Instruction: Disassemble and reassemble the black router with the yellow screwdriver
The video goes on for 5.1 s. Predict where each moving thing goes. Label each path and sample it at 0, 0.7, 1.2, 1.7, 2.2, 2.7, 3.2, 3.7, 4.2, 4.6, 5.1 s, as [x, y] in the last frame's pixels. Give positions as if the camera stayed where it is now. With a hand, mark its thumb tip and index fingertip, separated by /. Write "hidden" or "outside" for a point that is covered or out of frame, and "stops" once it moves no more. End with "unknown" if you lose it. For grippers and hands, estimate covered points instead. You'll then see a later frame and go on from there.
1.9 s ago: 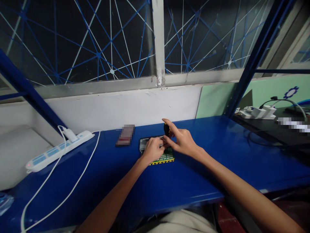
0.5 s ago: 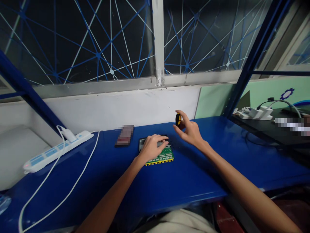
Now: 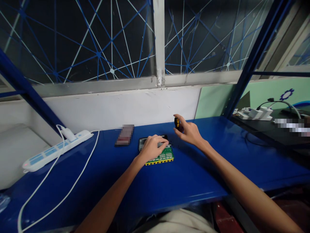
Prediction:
yellow and black screwdriver: [177, 124] [178, 123] [179, 121] [180, 121] [180, 120] [181, 120] [179, 121] [158, 133] stops
left hand: [168, 142]/[170, 144] [168, 144]/[171, 145] [172, 148]/[172, 149] [171, 147]/[172, 149] [171, 146]/[171, 149] [171, 145]/[172, 148] [170, 144]/[171, 147] [161, 151]/[162, 153] stops
right hand: [177, 129]/[175, 116] [177, 128]/[176, 114] [176, 125]/[179, 111] [177, 125]/[180, 110] [177, 125]/[181, 110] [177, 124]/[182, 109] [175, 126]/[180, 111] [158, 140]/[155, 122] [159, 142]/[157, 124] [159, 143]/[156, 125] [160, 141]/[159, 123]

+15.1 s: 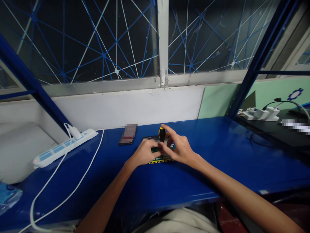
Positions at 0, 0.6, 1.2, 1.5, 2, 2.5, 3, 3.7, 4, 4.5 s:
yellow and black screwdriver: [162, 135] [163, 136] [163, 136] [162, 136] [164, 135] [184, 119] [182, 122] [181, 122] [180, 121] [179, 122]
right hand: [165, 144]/[163, 126] [162, 146]/[163, 126] [164, 146]/[162, 126] [163, 146]/[161, 127] [161, 145]/[164, 126] [183, 123]/[186, 109] [181, 127]/[182, 114] [180, 126]/[181, 113] [178, 125]/[183, 111] [175, 127]/[180, 112]

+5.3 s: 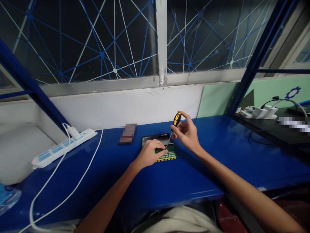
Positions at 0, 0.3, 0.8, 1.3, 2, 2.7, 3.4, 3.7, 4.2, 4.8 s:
yellow and black screwdriver: [176, 122] [176, 122] [176, 122] [176, 123] [172, 122] [152, 126] [152, 129] [151, 129] stops
left hand: [168, 151]/[168, 153] [168, 151]/[168, 153] [168, 151]/[168, 153] [167, 151]/[167, 154] [165, 150]/[164, 147] [151, 145]/[153, 144] [151, 146]/[153, 146] stops
right hand: [173, 128]/[177, 113] [173, 128]/[177, 113] [173, 128]/[178, 113] [172, 129]/[178, 113] [169, 129]/[174, 112] [151, 133]/[152, 117] [151, 136]/[151, 120] [151, 137]/[151, 120] stops

